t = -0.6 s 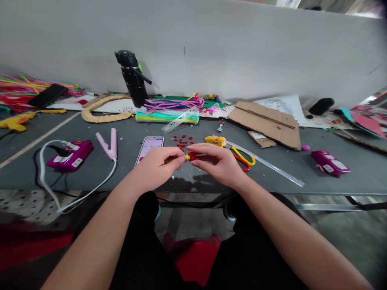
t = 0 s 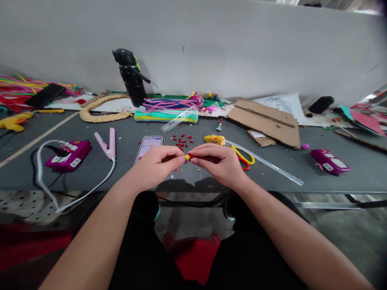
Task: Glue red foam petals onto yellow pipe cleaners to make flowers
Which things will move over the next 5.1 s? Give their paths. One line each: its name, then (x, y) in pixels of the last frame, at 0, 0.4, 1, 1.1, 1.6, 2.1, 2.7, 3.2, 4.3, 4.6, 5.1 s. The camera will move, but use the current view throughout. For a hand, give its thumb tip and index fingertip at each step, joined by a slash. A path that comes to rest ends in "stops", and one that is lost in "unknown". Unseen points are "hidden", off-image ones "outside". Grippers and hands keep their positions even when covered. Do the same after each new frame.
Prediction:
yellow pipe cleaner flower with red petals: (187, 157) (185, 154) (179, 151) (180, 151) (174, 145) stops
yellow hot glue gun: (216, 140) (216, 140) (216, 144) (217, 144) (213, 141) (207, 154) (208, 153) (208, 153) (206, 154) stops
left hand: (178, 162)/(173, 170) (175, 159)/(168, 170) (166, 155)/(162, 163) (168, 156)/(164, 164) (163, 151)/(161, 158) (165, 150)/(163, 155) (167, 152)/(165, 153) (167, 152)/(165, 154) (167, 151)/(165, 157) stops

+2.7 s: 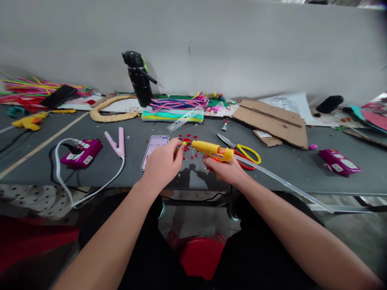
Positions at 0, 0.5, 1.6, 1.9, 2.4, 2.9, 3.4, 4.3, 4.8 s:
yellow pipe cleaner flower with red petals: (184, 143) (185, 143) (184, 144) (184, 144) (184, 144) (180, 139) (172, 137) (177, 137) (176, 138)
yellow hot glue gun: (215, 151) (215, 152) (214, 152) (214, 153) (213, 154) (212, 155) (219, 137) (216, 140) (216, 140)
left hand: (175, 150)/(173, 152) (175, 150)/(173, 152) (176, 149)/(173, 155) (174, 149)/(173, 155) (174, 149)/(173, 157) (169, 145)/(169, 152) (160, 142)/(160, 150) (166, 143)/(164, 152) (165, 144)/(161, 154)
right hand: (197, 164)/(199, 169) (197, 165)/(200, 171) (197, 166)/(202, 172) (197, 166)/(202, 171) (197, 167)/(201, 171) (196, 166)/(201, 171) (202, 144)/(210, 149) (198, 176)/(203, 181) (185, 148)/(184, 148)

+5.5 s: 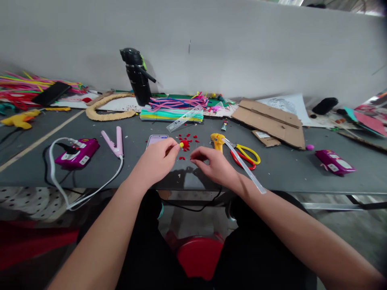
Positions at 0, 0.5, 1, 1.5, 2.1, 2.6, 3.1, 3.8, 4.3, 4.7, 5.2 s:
yellow pipe cleaner flower with red petals: (182, 145) (187, 151) (189, 152) (190, 153) (191, 144) (191, 143) (190, 144) (190, 144) (190, 149) (192, 151) (193, 151)
small red petal: (192, 160) (195, 150) (196, 150) (195, 150) (196, 148) (197, 149) (196, 153) (201, 153) (198, 149) stops
left hand: (171, 151)/(166, 160) (174, 157)/(173, 161) (175, 158)/(175, 162) (178, 158)/(177, 163) (190, 156)/(185, 161) (190, 156)/(185, 161) (188, 156)/(180, 163) (186, 155)/(178, 163) (179, 155)/(176, 163) (181, 158)/(178, 165) (182, 158)/(179, 166)
right hand: (185, 164)/(182, 163) (188, 155)/(187, 153) (190, 152)/(187, 154) (189, 151)/(188, 156) (189, 149)/(190, 156) (190, 150)/(189, 159) (188, 153)/(189, 159) (192, 153)/(193, 159) (191, 150)/(191, 155) stops

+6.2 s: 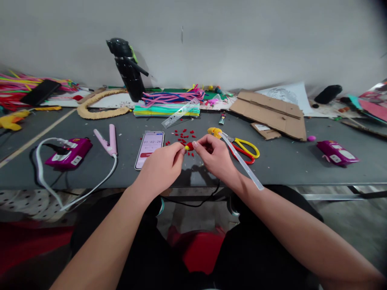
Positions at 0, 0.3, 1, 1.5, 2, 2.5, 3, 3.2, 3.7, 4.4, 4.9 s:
yellow pipe cleaner flower with red petals: (187, 147) (187, 147) (179, 146) (180, 146) (169, 144) (165, 142) (168, 142) (168, 141) (169, 136) (179, 137) (179, 136)
left hand: (175, 155)/(174, 162) (175, 155)/(173, 163) (167, 152)/(165, 160) (168, 151)/(164, 161) (159, 150)/(155, 160) (153, 148)/(150, 158) (156, 148)/(157, 156) (156, 147)/(154, 157) (162, 146)/(158, 152) (171, 146)/(163, 155) (174, 144)/(168, 154)
right hand: (184, 146)/(188, 152) (184, 145)/(188, 152) (181, 155)/(173, 144) (180, 156)/(170, 145) (183, 155)/(176, 148) (177, 152)/(173, 151) (172, 149)/(171, 150) (172, 147)/(172, 149) (169, 148)/(169, 146) (171, 148)/(175, 149) (174, 143)/(177, 149)

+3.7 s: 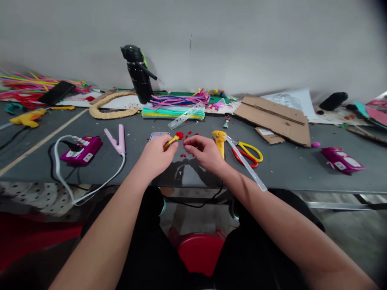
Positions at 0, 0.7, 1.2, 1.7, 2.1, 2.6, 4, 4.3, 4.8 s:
yellow pipe cleaner flower with red petals: (176, 138) (186, 139) (187, 138) (188, 137) (190, 139) (186, 139) (191, 144) stops
small red petal: (184, 144) (189, 144) (190, 143) (191, 143) (192, 145) (196, 138) stops
left hand: (170, 147)/(165, 153) (178, 147)/(170, 156) (181, 145)/(175, 154) (182, 145)/(179, 153) (184, 148)/(180, 154) (175, 144)/(176, 151) (180, 149)/(182, 157) (183, 149)/(185, 157) (183, 150)/(184, 158)
right hand: (176, 149)/(175, 147) (178, 149)/(182, 150) (182, 145)/(183, 151) (183, 145)/(182, 150) (183, 148)/(184, 153) (188, 141)/(189, 146) (187, 141)/(189, 145) (189, 140)/(190, 143) (188, 142)/(188, 141)

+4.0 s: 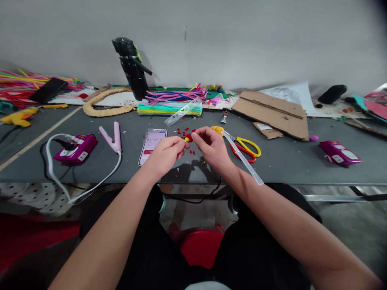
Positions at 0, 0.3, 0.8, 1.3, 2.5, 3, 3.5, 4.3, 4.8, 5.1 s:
left hand: (177, 144)/(178, 153) (179, 145)/(182, 152) (179, 146)/(181, 154) (176, 146)/(177, 155) (176, 147)/(177, 154) (177, 147)/(177, 155) (174, 150)/(173, 158) (173, 151)/(171, 159) (174, 150)/(174, 159) (169, 148)/(169, 156)
right hand: (183, 136)/(185, 141) (185, 136)/(186, 139) (184, 137)/(185, 137) (185, 139)/(184, 139) (184, 141)/(184, 143) (186, 137)/(185, 136) (181, 143)/(177, 140) (179, 148)/(177, 146) (179, 149)/(177, 147) (181, 145)/(175, 139)

